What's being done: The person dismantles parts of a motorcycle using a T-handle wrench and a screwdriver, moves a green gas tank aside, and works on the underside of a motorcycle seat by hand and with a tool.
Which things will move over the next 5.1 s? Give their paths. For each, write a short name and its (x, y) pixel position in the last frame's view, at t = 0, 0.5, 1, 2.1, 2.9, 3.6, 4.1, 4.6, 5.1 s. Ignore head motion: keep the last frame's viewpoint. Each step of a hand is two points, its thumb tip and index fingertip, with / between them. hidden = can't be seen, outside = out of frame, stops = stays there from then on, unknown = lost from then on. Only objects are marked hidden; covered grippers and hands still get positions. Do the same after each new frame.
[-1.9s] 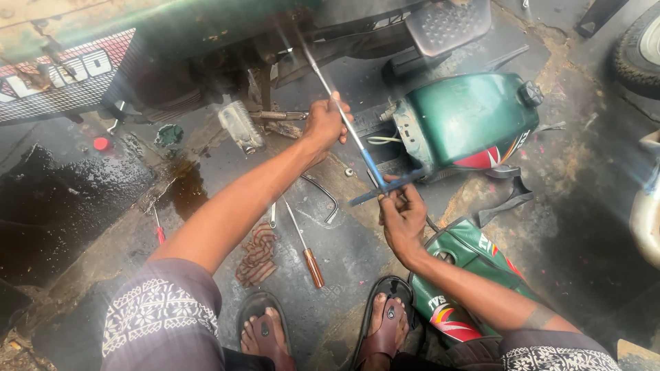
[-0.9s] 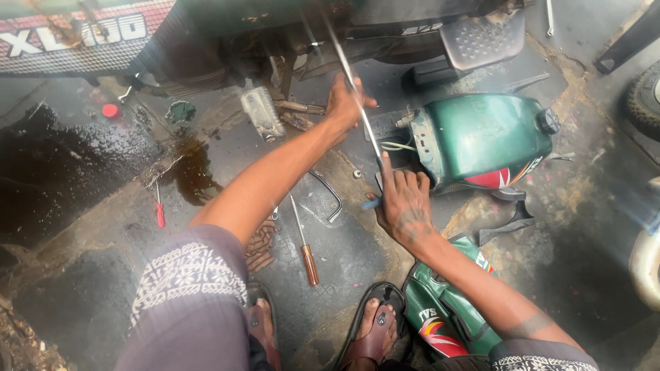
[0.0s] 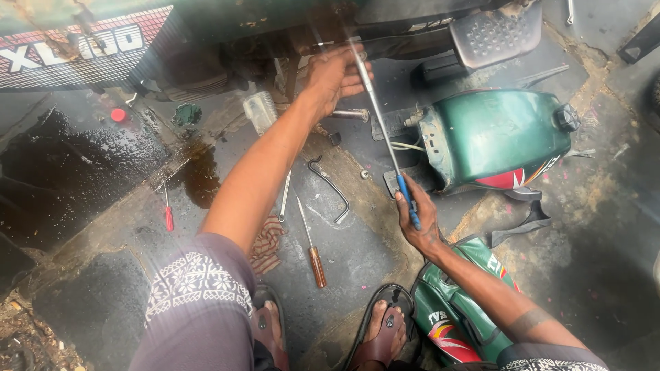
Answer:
blue T-handle wrench: (390, 149) (388, 166) (361, 184) (338, 232) (338, 232) (338, 232) (338, 231) (425, 203) (659, 127)
small bolt with washer: hidden hidden hidden (357, 121) (365, 134) hidden hidden hidden hidden
left hand: (353, 53)/(361, 49) (350, 97)/(346, 88) (331, 115)/(326, 101) (353, 121)/(355, 113) (357, 133)/(361, 122) (350, 170)/(352, 152) (450, 123)/(449, 111) (519, 70)/(523, 64) (581, 22)/(556, 29)
right hand: (396, 194)/(405, 174) (409, 203)/(412, 191) (380, 230)/(379, 219) (355, 151)/(358, 136) (372, 138)/(358, 138) (366, 184)/(367, 198) (346, 240)/(347, 236) (358, 214)/(363, 195) outside/(643, 124)

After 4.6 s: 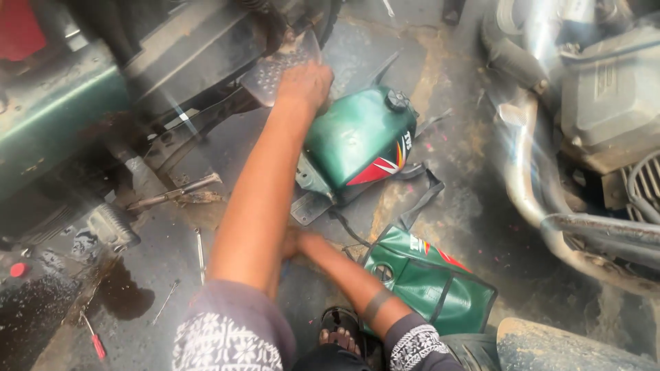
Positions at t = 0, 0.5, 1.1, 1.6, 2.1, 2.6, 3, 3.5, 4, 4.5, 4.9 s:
blue T-handle wrench: (292, 229) (355, 117) (398, 64) (392, 78) (379, 83) (368, 90) (371, 87) (363, 87) (361, 75) (360, 93) (361, 94)
left hand: (319, 89)/(322, 82) (325, 42)/(322, 50) (345, 102)/(339, 95) (327, 49)/(326, 49) (318, 48)/(327, 51) (324, 55)/(329, 57) (344, 64)/(323, 68) (465, 101)/(441, 107) (448, 81)/(423, 102) (367, 105)/(363, 120) (372, 93)/(371, 98)
right hand: (265, 258)/(268, 237) (389, 71)/(400, 100) (460, 51)/(435, 70) (437, 84)/(413, 94) (425, 91)/(404, 101) (415, 103)/(397, 111) (394, 97)/(400, 111) (377, 112)/(396, 109) (404, 103)/(420, 92) (406, 119)/(398, 108) (407, 124)/(415, 97)

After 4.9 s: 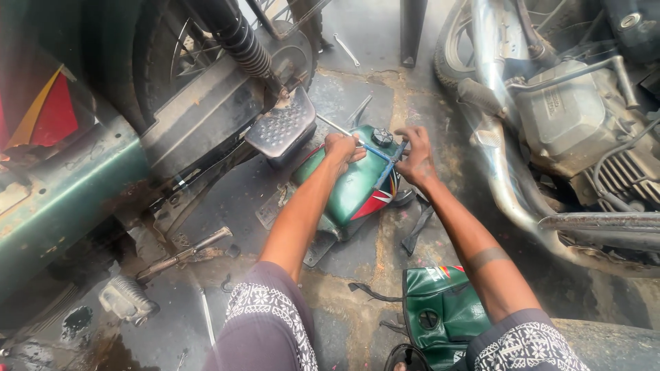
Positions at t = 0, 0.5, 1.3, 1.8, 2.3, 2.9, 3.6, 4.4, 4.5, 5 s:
green fuel tank: (356, 182) (356, 182) (341, 166) (347, 181) stops
left hand: (357, 135)/(356, 140) (348, 133)/(350, 140) (369, 204)/(362, 161) (373, 129)/(375, 134) (373, 129)/(375, 132) (371, 130)/(375, 133) (364, 133)/(369, 134) (360, 126)/(365, 131) stops
right hand: (395, 158)/(399, 134) (385, 175)/(387, 169) (401, 160)/(394, 154) (400, 157)/(403, 156) (399, 156)/(401, 143) (394, 158)/(395, 157) (390, 169)/(396, 164) (398, 159)/(399, 150) (399, 160)/(398, 150) (397, 159)/(390, 166)

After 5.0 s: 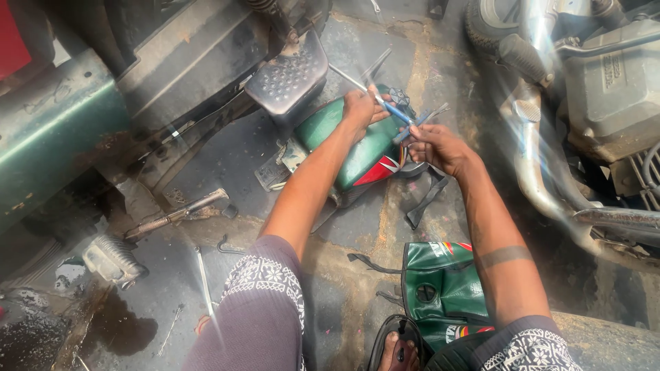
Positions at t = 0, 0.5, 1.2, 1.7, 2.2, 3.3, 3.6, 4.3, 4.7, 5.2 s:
left hand: (373, 86)/(380, 95) (369, 83)/(376, 92) (367, 83)/(373, 91) (366, 81)/(373, 88) (361, 82)/(367, 88) (360, 78)/(366, 85) (358, 80)/(363, 87) (358, 76)/(363, 82) stops
right hand: (416, 127)/(406, 134) (433, 113)/(423, 122) (429, 119)/(413, 136) (418, 128)/(418, 115) (406, 135)/(416, 127) (423, 124)/(424, 126) (413, 124)/(414, 130) (425, 117)/(423, 123) (419, 124)/(423, 117) (412, 127)/(423, 121)

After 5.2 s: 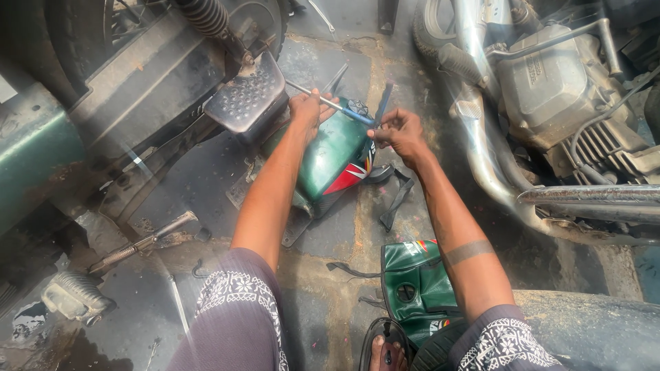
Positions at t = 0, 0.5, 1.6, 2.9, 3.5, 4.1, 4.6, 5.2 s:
left hand: (316, 90)/(320, 95) (313, 93)/(319, 98) (310, 89)/(316, 94) (305, 86)/(311, 92) (304, 83)/(310, 88) (273, 81)/(279, 76) (255, 68)/(253, 62) (266, 64)/(263, 58)
right hand: (371, 132)/(381, 126) (375, 127)/(377, 143) (375, 136)/(377, 129) (371, 137)/(374, 131) (373, 131)/(379, 122) (352, 118)/(350, 107) (359, 97)/(357, 101) (382, 89)/(374, 107)

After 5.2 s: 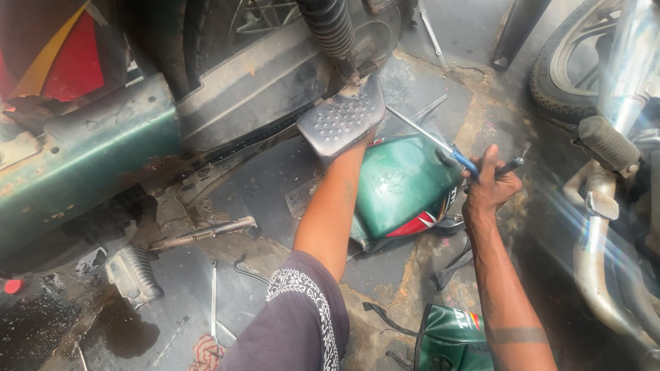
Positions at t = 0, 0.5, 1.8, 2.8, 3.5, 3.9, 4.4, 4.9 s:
blue T-handle wrench: (438, 142) (455, 148) (474, 165) (509, 154) (483, 148) (473, 133) (467, 125) (459, 122)
left hand: (369, 86)/(368, 78) (376, 76)/(372, 70) (352, 149)/(353, 128) (380, 213)/(392, 201) (382, 206)/(384, 210) (384, 208)/(384, 208) (405, 153)/(410, 152) (406, 159)/(414, 154)
right hand: (494, 147)/(474, 162) (519, 149)/(496, 168) (542, 167)/(521, 186) (572, 159)/(537, 180) (542, 152)/(514, 170) (518, 137)/(508, 154) (499, 130)/(498, 145) (497, 129)/(495, 141)

